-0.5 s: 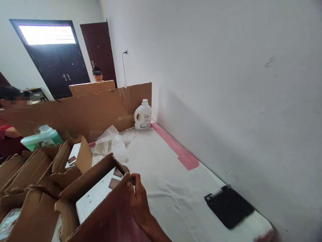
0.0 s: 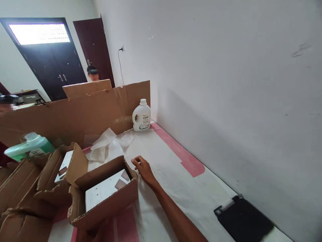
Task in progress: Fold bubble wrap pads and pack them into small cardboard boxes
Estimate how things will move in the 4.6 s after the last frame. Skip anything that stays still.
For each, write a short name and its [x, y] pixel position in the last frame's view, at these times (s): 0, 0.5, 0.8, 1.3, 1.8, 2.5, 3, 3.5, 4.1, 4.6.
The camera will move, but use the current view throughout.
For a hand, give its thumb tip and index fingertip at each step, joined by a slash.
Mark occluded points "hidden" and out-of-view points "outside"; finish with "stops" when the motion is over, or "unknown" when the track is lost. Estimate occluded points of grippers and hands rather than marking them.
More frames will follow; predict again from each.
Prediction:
small cardboard box with white carton: [98, 207] [106, 193] [107, 191] [111, 185] stops
bubble wrap sheet: [115, 148] [118, 146] [135, 149] outside outside outside outside outside outside outside
right hand: [132, 159]/[133, 163] [125, 141]/[126, 147] [143, 136]/[145, 140] [206, 195]/[200, 201] unknown

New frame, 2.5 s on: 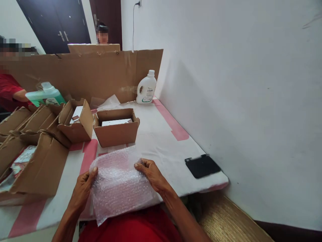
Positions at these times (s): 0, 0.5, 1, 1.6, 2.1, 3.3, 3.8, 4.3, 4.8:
bubble wrap sheet: [121, 183] [130, 174] [126, 184] [127, 184] [127, 181] [125, 174] [124, 171] [134, 185] [137, 177]
left hand: [99, 169]/[97, 181] [126, 179]/[126, 164] [123, 183]/[116, 164] [111, 213]/[115, 194] [104, 197]/[108, 190] [125, 182]/[117, 163] [109, 184]/[115, 179] [130, 211]/[130, 185] [132, 180]/[126, 185]
right hand: [134, 163]/[140, 171] [117, 176]/[121, 158] [127, 174]/[131, 157] [150, 209]/[144, 186] [149, 186]/[146, 185] [126, 183]/[132, 162] [131, 184]/[134, 158] [139, 196]/[133, 193] [144, 178]/[146, 187]

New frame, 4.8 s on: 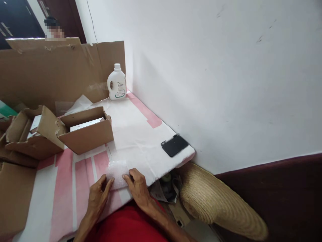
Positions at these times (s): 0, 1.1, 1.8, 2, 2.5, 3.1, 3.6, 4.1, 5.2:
small cardboard box with white carton: [87, 130] [87, 130] [87, 130] [87, 130] [87, 130] [89, 128] [80, 140] [112, 119] [145, 97]
bubble wrap sheet: [118, 175] [118, 166] [102, 118] [91, 125] [97, 130] [143, 92] stops
left hand: [113, 179]/[109, 187] [120, 183]/[122, 170] [52, 123]/[52, 115] [53, 115]/[56, 110] [83, 121]/[87, 121] [74, 135]/[73, 131] [60, 158]/[58, 149] [100, 126]/[94, 122] [139, 102]/[139, 100]
right hand: [125, 174]/[128, 181] [119, 189]/[120, 163] [95, 98]/[98, 103] [85, 107]/[88, 110] [92, 116]/[93, 117] [112, 123]/[112, 115] [107, 139]/[110, 124] [124, 130]/[127, 116] [147, 110]/[152, 107]

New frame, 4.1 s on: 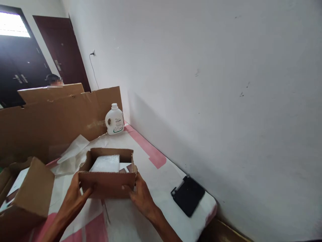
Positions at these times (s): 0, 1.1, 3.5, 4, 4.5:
small cardboard box with white carton: [108, 173] [144, 136] stops
small cardboard box with white carton: [25, 195] [25, 195] [82, 216] [85, 212] [77, 207]
bubble wrap sheet: hidden hidden [92, 148] [95, 144] [131, 177]
left hand: [94, 184]/[87, 176] [138, 140]/[138, 138] [66, 224]/[63, 220] [64, 226]/[49, 212] outside
right hand: [123, 186]/[126, 166] [147, 150]/[152, 144] [102, 157]/[102, 154] [99, 149]/[99, 152] [133, 155]/[138, 164]

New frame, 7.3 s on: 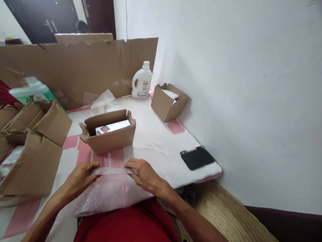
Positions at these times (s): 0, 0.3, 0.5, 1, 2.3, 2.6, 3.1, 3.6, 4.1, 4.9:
bubble wrap sheet: [112, 188] [115, 187] [117, 182] [116, 181] [114, 186] [115, 178] [114, 176] [113, 177] [112, 174] [123, 179]
left hand: [102, 172]/[95, 179] [90, 170]/[86, 175] [89, 164]/[89, 164] [117, 174]/[118, 160] [82, 213]/[87, 205] [85, 189]/[84, 189] [86, 182]/[84, 181] [115, 193]/[115, 177] [91, 196]/[86, 178] [97, 204]/[105, 202]
right hand: [127, 173]/[125, 175] [136, 162]/[138, 165] [136, 157]/[139, 156] [108, 178]/[112, 157] [155, 189]/[146, 185] [146, 169]/[148, 174] [146, 163]/[149, 162] [105, 205]/[111, 172] [135, 178]/[140, 157] [118, 207]/[121, 184]

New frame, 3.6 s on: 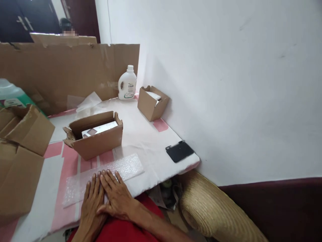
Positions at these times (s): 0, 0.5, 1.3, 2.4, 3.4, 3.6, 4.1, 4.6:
bubble wrap sheet: [104, 179] [102, 176] [113, 178] [129, 168] [129, 165] [129, 166] [129, 173] [130, 171]
left hand: [107, 196]/[106, 179] [80, 202]/[74, 184] [87, 207]/[96, 205] [122, 174]/[118, 161] [120, 188]/[127, 179] [117, 185]/[126, 181] [121, 168]/[122, 160] [130, 182]/[134, 168]
right hand: [96, 208]/[101, 174] [126, 177]/[130, 156] [110, 207]/[111, 184] [134, 165]/[135, 161] [130, 180]/[132, 159] [133, 191]/[132, 177] [138, 171]/[137, 171] [133, 176]/[133, 160]

